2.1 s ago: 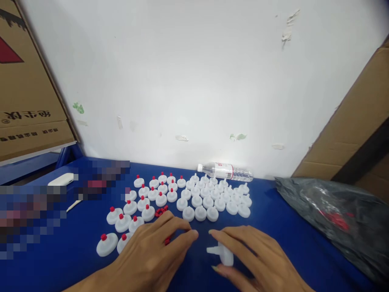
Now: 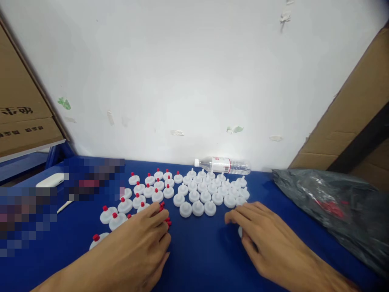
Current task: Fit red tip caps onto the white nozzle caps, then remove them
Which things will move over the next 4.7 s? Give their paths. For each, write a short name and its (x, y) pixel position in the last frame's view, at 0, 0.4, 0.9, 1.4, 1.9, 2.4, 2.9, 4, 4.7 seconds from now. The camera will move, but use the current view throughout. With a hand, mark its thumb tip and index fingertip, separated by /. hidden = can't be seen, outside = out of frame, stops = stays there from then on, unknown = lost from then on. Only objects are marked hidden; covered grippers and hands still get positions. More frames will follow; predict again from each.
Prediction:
white nozzle cap: (241, 232) (254, 233) (254, 233) (254, 233) (254, 233) (254, 233) (254, 233) hidden hidden
white nozzle cap: (241, 201) (241, 201) (243, 202) (227, 238) (210, 267) (214, 268) (210, 269) (245, 216) hidden
red tip cap: (237, 239) (258, 227) (258, 227) (258, 227) (258, 227) (258, 227) (258, 227) hidden hidden
left hand: (168, 258)/(162, 251) (162, 277)/(163, 249) (162, 272)/(162, 253) (174, 271)/(180, 260) (183, 263)/(186, 271) (195, 263)/(192, 270) (193, 265)/(191, 274) (153, 232)/(168, 207) (162, 217)/(177, 216)
right hand: (246, 230)/(228, 228) (257, 201)/(245, 198) (245, 203)/(240, 199) (226, 247)/(212, 228) (210, 283)/(203, 255) (216, 286)/(209, 259) (212, 279)/(203, 263) (250, 216)/(233, 213) (247, 213)/(233, 212)

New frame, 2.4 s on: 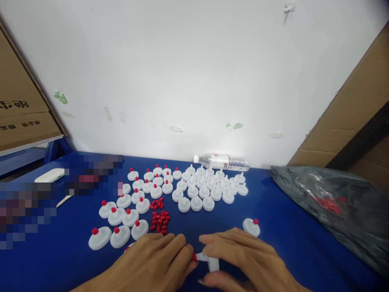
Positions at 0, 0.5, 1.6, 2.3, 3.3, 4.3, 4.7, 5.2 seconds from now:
white nozzle cap: (211, 261) (208, 262) (244, 212) hidden (248, 215) stops
left hand: (192, 256)/(189, 263) (191, 259)/(188, 267) (152, 227)/(166, 202) (160, 212)/(175, 211) (155, 241)/(178, 222) (164, 229)/(185, 232) (165, 224)/(184, 229) (163, 219)/(184, 229)
right hand: (213, 279)/(207, 253) (209, 272)/(200, 256) (248, 212)/(231, 208) (245, 209)/(231, 208) (245, 208)/(231, 198) (240, 205)/(229, 193) (236, 208)/(226, 194) (237, 208)/(227, 195)

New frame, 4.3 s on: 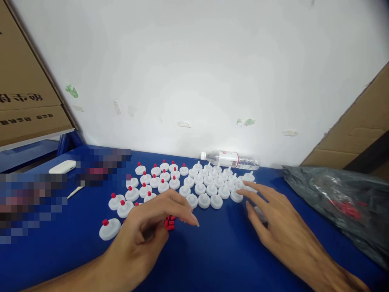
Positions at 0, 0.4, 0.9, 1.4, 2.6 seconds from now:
white nozzle cap: (236, 195) (236, 195) (238, 197) (244, 213) (221, 246)
left hand: (174, 225)/(197, 229) (175, 219)/(196, 226) (172, 214)/(195, 226) (175, 228)/(181, 223) (190, 243)/(213, 226)
right hand: (251, 205)/(238, 192) (246, 207)/(235, 193) (246, 208)/(236, 193) (242, 213)/(236, 205) (227, 259)/(218, 246)

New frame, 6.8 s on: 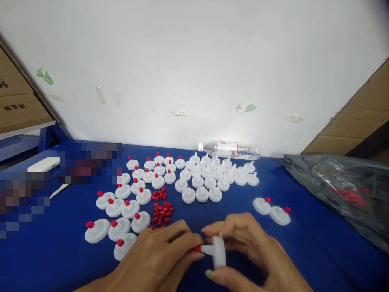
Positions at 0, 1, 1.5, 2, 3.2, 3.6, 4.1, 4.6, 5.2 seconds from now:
white nozzle cap: (216, 251) (212, 268) (208, 275) (223, 241) hidden (239, 202) stops
white nozzle cap: (215, 195) (215, 195) (215, 195) (215, 195) (218, 205) (219, 213) (227, 236) (224, 242) (213, 248)
red tip cap: (198, 248) outside (222, 281) (226, 268) hidden hidden (243, 197) stops
right hand: (211, 273)/(216, 239) outside/(211, 260) outside/(232, 269) (215, 277)/(221, 268) (229, 224)/(215, 198) (225, 229)/(213, 211) (234, 247)/(217, 225) (230, 247)/(215, 228) (219, 283)/(205, 255)

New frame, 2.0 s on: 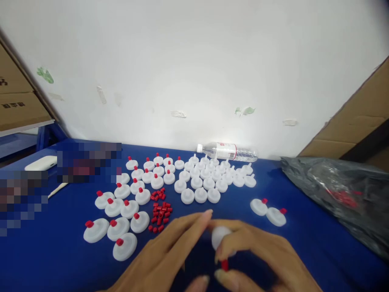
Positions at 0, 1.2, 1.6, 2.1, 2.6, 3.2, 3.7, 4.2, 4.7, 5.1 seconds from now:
white nozzle cap: (221, 239) hidden (236, 202) stops
white nozzle cap: (213, 195) (216, 205) (217, 213) (226, 234) (222, 240) (212, 245) (211, 250) (210, 255) (229, 240) (228, 214)
white nozzle cap: (187, 196) (187, 196) (187, 196) (187, 196) (187, 196) (187, 196) (187, 196) (187, 196) (189, 196) (204, 228)
red tip cap: (224, 264) hidden hidden (241, 197) stops
red tip cap: hidden hidden hidden hidden hidden (209, 272) (210, 275) (212, 278) (217, 238) (230, 208)
left hand: (192, 266)/(207, 221) (162, 241)/(165, 230) (155, 248)/(168, 231) (193, 246)/(200, 240) unknown
right hand: (213, 274)/(219, 265) (227, 223)/(214, 198) (222, 229)/(211, 211) (231, 245)/(216, 224) (228, 245)/(213, 227) (217, 280)/(204, 253) unknown

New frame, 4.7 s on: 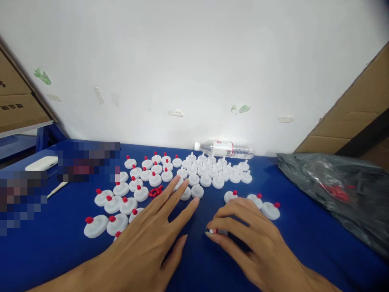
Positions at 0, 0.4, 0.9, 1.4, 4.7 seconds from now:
white nozzle cap: (221, 232) (221, 208) stops
white nozzle cap: (185, 193) (199, 222) (206, 234) (208, 233) (207, 262)
red tip cap: (211, 231) (224, 203) hidden hidden (227, 203)
left hand: (175, 229)/(199, 200) (172, 245)/(210, 231) (156, 220)/(164, 216) (153, 222)/(172, 215) outside/(216, 241)
right hand: (214, 230)/(210, 231) (226, 211)/(215, 200) (208, 239)/(201, 231) (208, 239)/(204, 228) (200, 288)/(191, 285)

